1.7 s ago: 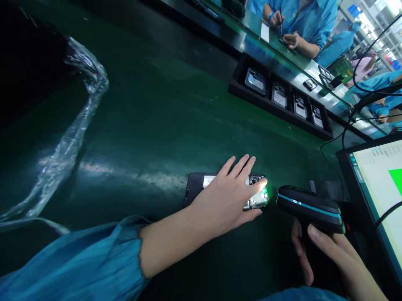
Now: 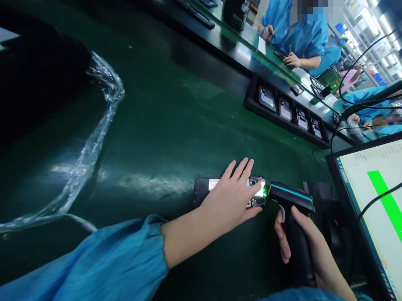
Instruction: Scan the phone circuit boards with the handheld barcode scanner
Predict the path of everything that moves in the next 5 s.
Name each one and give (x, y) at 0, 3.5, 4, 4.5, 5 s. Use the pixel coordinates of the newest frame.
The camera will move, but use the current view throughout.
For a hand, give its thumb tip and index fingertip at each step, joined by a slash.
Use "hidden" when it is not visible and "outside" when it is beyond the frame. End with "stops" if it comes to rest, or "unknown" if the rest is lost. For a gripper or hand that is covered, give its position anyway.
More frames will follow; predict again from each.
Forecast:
black handheld barcode scanner with blue stripe: (295, 209) (301, 202) (301, 202) (297, 194) (314, 202)
left hand: (260, 207)/(262, 182) (251, 214)/(260, 180) (259, 224)/(262, 183) (250, 200)/(253, 171) (248, 197)/(250, 171)

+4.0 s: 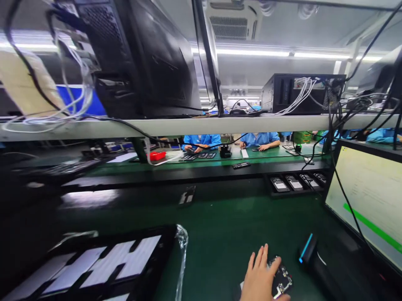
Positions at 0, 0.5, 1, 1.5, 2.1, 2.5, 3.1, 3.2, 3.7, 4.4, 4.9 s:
black handheld barcode scanner with blue stripe: (313, 258) (306, 251) (288, 251) (287, 254) (286, 253) (285, 255) (285, 256) (286, 257) (290, 260) (293, 259) (296, 259)
left hand: outside/(280, 258) (278, 283)/(269, 250) (276, 282)/(267, 252) stops

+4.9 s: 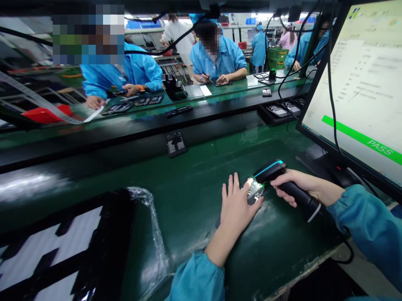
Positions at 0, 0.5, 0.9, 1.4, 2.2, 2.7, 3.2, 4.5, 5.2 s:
black handheld barcode scanner with blue stripe: (282, 181) (283, 169) (275, 177) (279, 176) (283, 165) (276, 163) (280, 158) (272, 168) (271, 169)
black phone with exposed circuit board: (241, 206) (243, 206) (246, 212) (246, 214) (247, 212) (246, 208) stops
black phone with exposed circuit board: (176, 143) (176, 143) (176, 143) (176, 143) (176, 143) (179, 185) (181, 207) stops
right hand: (271, 183)/(278, 190) (274, 180)/(278, 177) (265, 185)/(272, 188) (272, 187)/(275, 187) (273, 171)/(273, 171) (265, 167)/(265, 158) (285, 170)/(289, 146) (273, 168)/(278, 164) (273, 170)/(278, 166)

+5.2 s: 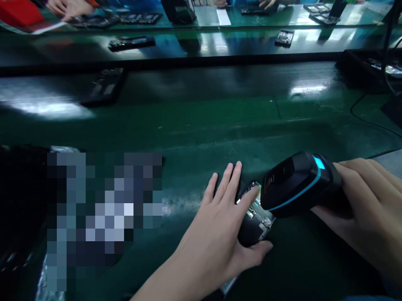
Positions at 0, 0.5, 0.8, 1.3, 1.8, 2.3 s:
black handheld barcode scanner with blue stripe: (309, 186) (312, 184) (307, 185) (333, 172) (327, 168) (320, 169)
black phone with exposed circuit board: (239, 237) (239, 237) (239, 237) (236, 231) (232, 225) (233, 223)
left hand: (264, 241)/(262, 187) (264, 241)/(261, 188) (264, 239)/(261, 187) (270, 210)/(263, 193) (264, 203)/(258, 186) (255, 188)/(260, 178)
right hand: (313, 191)/(326, 186) (317, 192)/(329, 184) (319, 197)/(326, 183) (321, 173)/(321, 176) (315, 174)/(315, 172) (312, 174)/(309, 171)

